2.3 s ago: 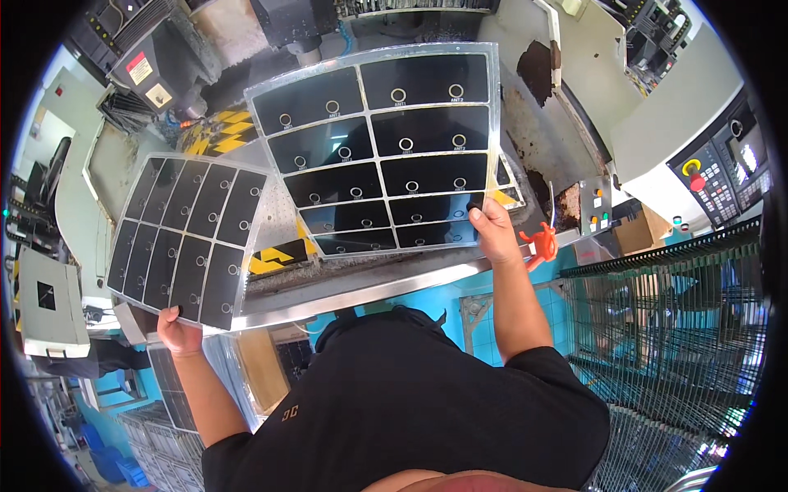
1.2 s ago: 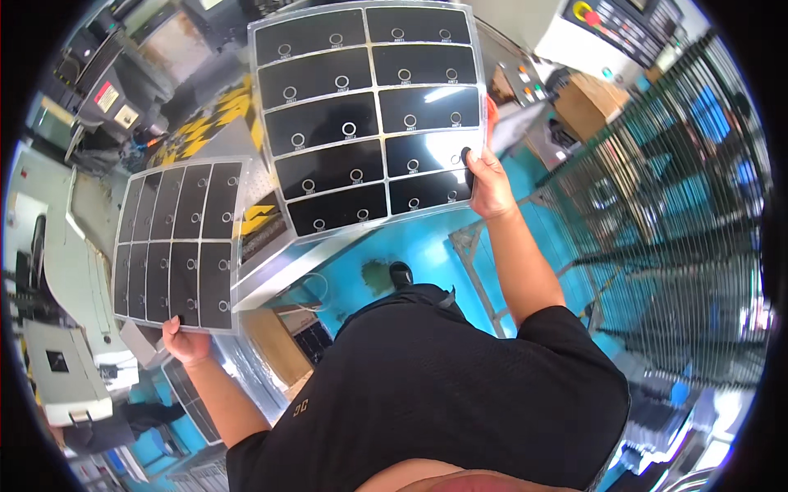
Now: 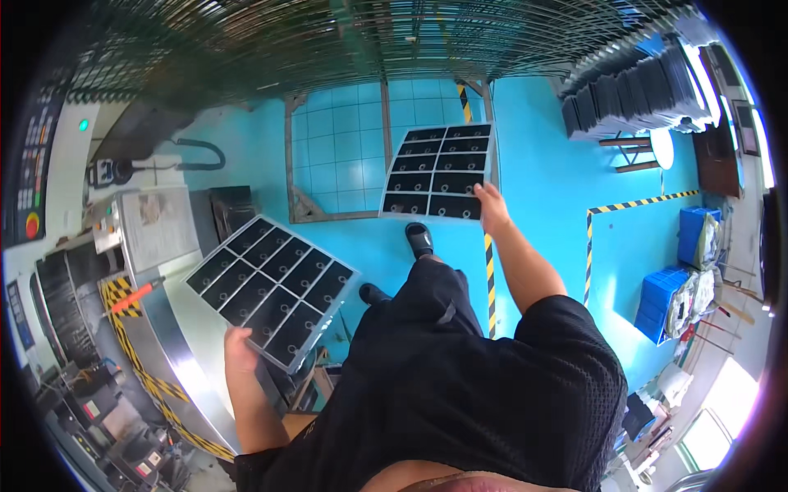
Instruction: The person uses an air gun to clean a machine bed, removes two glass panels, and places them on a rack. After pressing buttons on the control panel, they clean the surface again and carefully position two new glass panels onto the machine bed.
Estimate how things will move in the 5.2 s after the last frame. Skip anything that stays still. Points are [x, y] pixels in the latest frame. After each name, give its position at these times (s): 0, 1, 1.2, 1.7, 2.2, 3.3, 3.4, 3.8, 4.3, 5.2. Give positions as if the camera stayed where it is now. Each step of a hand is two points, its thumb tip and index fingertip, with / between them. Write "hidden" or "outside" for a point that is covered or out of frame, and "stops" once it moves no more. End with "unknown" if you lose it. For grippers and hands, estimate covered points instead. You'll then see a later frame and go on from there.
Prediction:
black glass panel with ring cutouts: [272, 289] [379, 143] [388, 123] [388, 123] [388, 123] hidden hidden hidden hidden hidden
black glass panel with ring cutouts: [438, 172] [463, 113] [463, 113] [463, 113] [463, 113] hidden hidden hidden hidden hidden
orange air gun: [130, 298] [130, 298] [130, 298] [130, 298] [136, 293] [166, 303] stops
left hand: [247, 331]/[253, 308] [306, 237]/[295, 223] [299, 313]/[290, 297] [313, 357]/[301, 347] [231, 343]/[211, 335] [238, 336]/[235, 330] [239, 336]/[236, 330] [237, 336]/[234, 331] [242, 334]/[240, 328] [252, 331]/[251, 325]
right hand: [476, 184]/[473, 180] [423, 141]/[424, 139] [423, 183]/[437, 170] [329, 211]/[336, 186] [156, 288]/[147, 279] [38, 199]/[30, 175] [38, 199]/[30, 175] unknown

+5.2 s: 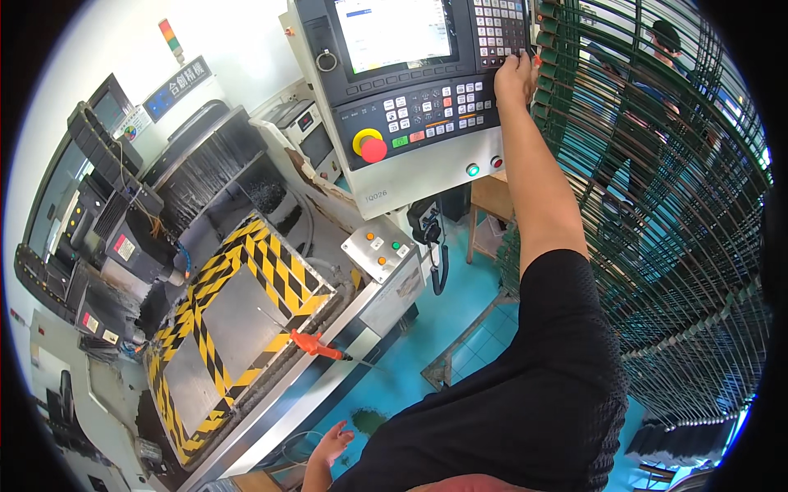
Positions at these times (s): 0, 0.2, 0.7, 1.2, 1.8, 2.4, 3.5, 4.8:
right hand: [514, 55]/[527, 50] [515, 56]/[526, 50] [517, 59]/[526, 52] [516, 58]/[528, 50] [514, 58]/[525, 51] [512, 57]/[521, 50] [504, 59]/[511, 51] [502, 50]/[511, 38]

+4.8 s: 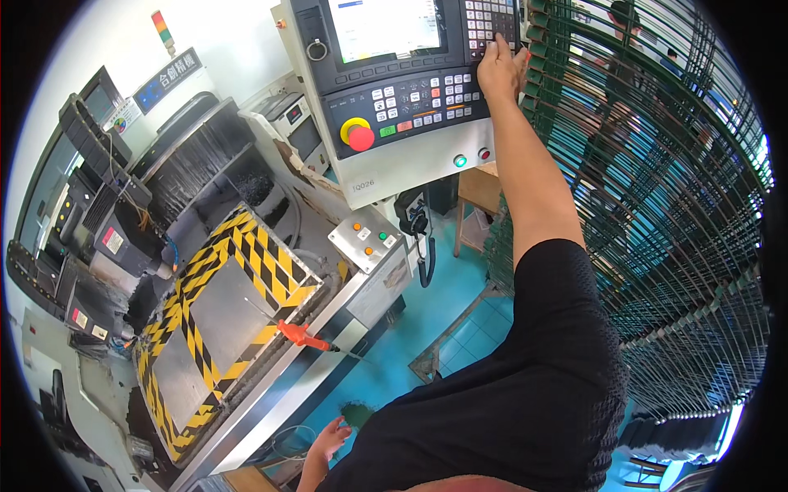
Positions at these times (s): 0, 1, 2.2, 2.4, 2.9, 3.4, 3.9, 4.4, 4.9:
right hand: [494, 44]/[503, 33] [498, 50]/[520, 55] [504, 53]/[516, 47] [506, 52]/[516, 47] [502, 50]/[508, 46] [500, 52]/[507, 47] [501, 53]/[510, 46] [497, 46]/[507, 37] unknown

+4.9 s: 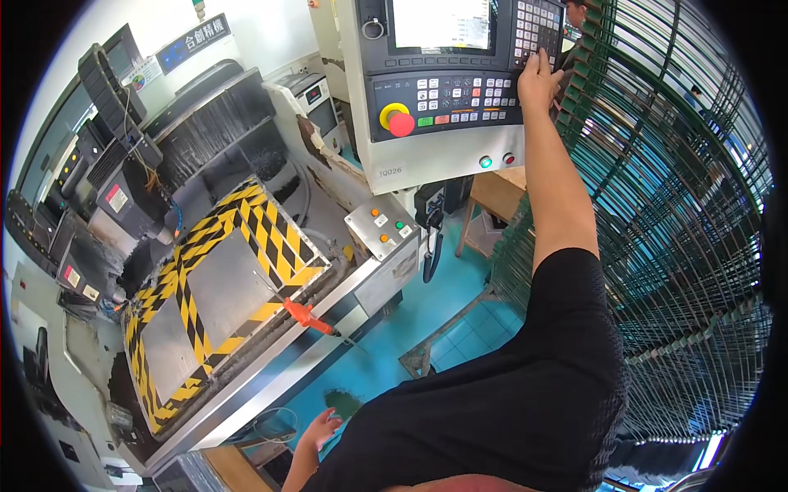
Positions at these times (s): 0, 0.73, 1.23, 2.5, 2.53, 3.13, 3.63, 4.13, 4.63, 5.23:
orange air gun: [307, 317] [307, 317] [307, 317] [301, 447] [284, 442] [271, 464] [358, 385] [320, 455] [221, 441] [233, 469]
left hand: [340, 421]/[335, 409] [342, 426]/[337, 414] [342, 423]/[337, 411] [225, 487]/[221, 480] [223, 490]/[219, 483] [210, 460]/[213, 459] [284, 460]/[273, 435] [321, 457]/[321, 455] [231, 463]/[228, 432] [226, 490]/[218, 480]

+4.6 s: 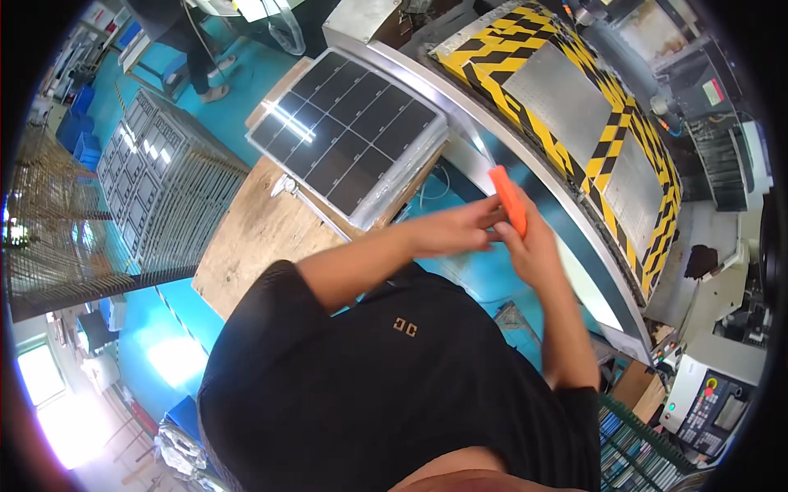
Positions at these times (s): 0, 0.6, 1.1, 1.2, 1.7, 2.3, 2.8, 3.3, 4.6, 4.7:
orange air gun: [508, 200] [519, 277] [594, 182] [565, 160] [610, 209] [658, 276] [609, 181] [601, 147] [617, 185] [630, 174]
left hand: [491, 234]/[517, 204] [337, 167]/[345, 146] [379, 138]/[372, 110] [378, 138]/[372, 110] [374, 137]/[370, 109] [368, 135]/[364, 108] unknown
right hand: [499, 225]/[513, 188] [521, 314]/[529, 294] [595, 203]/[603, 203] [570, 179]/[580, 179] [605, 230]/[615, 229] [643, 292]/[648, 299] [612, 199]/[612, 207] [603, 158]/[607, 166] [623, 206]/[624, 208] [625, 186]/[623, 190]

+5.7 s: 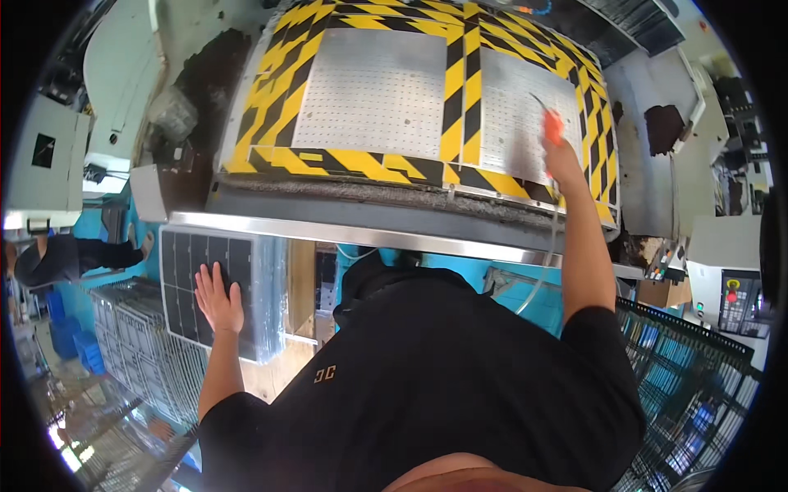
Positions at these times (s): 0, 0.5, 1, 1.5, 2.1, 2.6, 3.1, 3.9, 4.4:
orange air gun: [553, 127] [601, 234] [454, 85] [425, 339] [615, 254] [604, 263] [604, 263] [604, 263] hidden
uncut black glass panel: [207, 289] [207, 289] [207, 289] [207, 289] [207, 289] [211, 289] [199, 330] [545, 114] [543, 127]
left hand: [234, 286]/[216, 265] [228, 283]/[209, 264] [228, 285]/[210, 269] [214, 346]/[211, 341] [185, 323]/[176, 318] [168, 314]/[169, 315] [140, 343]/[139, 340] [169, 311]/[173, 315] [171, 318]/[174, 322]
right hand: [536, 137]/[537, 146] [585, 249]/[597, 248] [451, 106]/[461, 107] [468, 277]/[466, 255] [611, 229]/[619, 225] [445, 306]/[455, 295] [321, 287]/[316, 266] [602, 161]/[596, 154] [590, 157]/[596, 157]

